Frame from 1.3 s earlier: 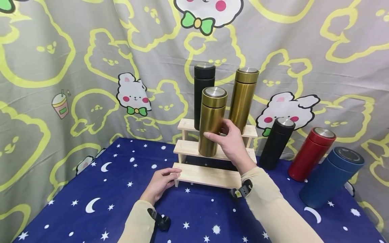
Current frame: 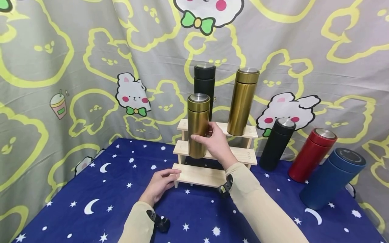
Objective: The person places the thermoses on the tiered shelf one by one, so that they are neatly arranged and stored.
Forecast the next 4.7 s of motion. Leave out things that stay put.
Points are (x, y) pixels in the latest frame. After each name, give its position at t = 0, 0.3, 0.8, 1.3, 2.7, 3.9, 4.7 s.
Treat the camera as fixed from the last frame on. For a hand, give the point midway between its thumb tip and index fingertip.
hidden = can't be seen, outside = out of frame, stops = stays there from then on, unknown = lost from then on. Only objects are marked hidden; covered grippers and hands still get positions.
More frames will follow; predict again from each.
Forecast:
right hand: (198, 129) (199, 129) (207, 133) (220, 142) (259, 159) (290, 177) (313, 185)

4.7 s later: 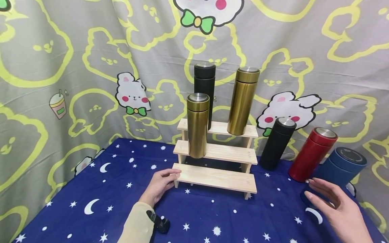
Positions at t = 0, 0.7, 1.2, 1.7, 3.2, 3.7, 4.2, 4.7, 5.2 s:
blue thermos: (337, 173) (337, 173) (337, 173) (334, 179) (326, 174) (317, 165) (306, 155) (290, 148) (273, 140)
right hand: (314, 185) (356, 195) (352, 187) (343, 182) (326, 176) (315, 166) (304, 158) (290, 150) (273, 143)

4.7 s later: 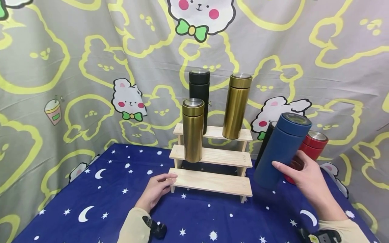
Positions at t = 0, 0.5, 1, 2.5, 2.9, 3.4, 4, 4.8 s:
blue thermos: (281, 151) (264, 143) (251, 140) (232, 135) stops
right hand: (283, 153) (267, 146) (253, 143) (236, 136) (236, 136) (237, 136) (245, 135) (277, 151)

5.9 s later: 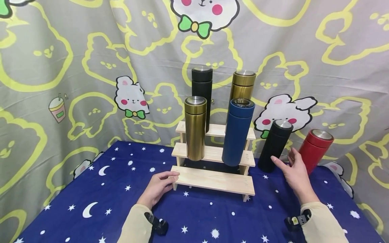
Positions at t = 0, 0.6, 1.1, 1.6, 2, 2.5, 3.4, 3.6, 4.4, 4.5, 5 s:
black thermos: (275, 146) (275, 146) (275, 145) (275, 146) (275, 146) (274, 149) (275, 157) (278, 159) (280, 165) stops
right hand: (286, 153) (280, 153) (279, 150) (277, 148) (275, 149) (276, 151) (276, 157) (278, 159) (280, 165) (281, 165) (277, 165)

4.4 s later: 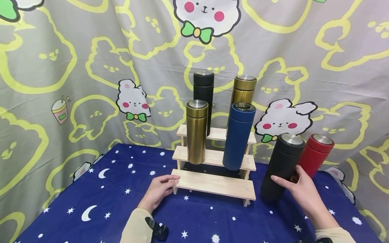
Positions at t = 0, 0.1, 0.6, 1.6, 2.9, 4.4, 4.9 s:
black thermos: (282, 168) (283, 169) (282, 169) (259, 166) (227, 170) (199, 161) (194, 162)
right hand: (281, 169) (282, 170) (278, 169) (256, 168) (225, 172) (196, 165) (192, 165)

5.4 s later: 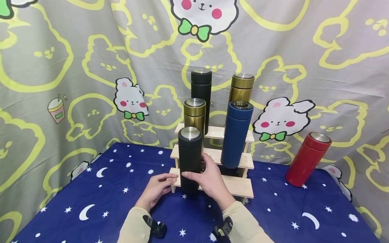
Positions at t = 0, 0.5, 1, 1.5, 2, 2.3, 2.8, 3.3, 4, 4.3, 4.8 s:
right hand: (188, 164) (189, 165) (192, 166) (196, 169) (211, 173) (223, 173) (246, 171) (271, 172) (298, 177) (304, 177) (315, 174)

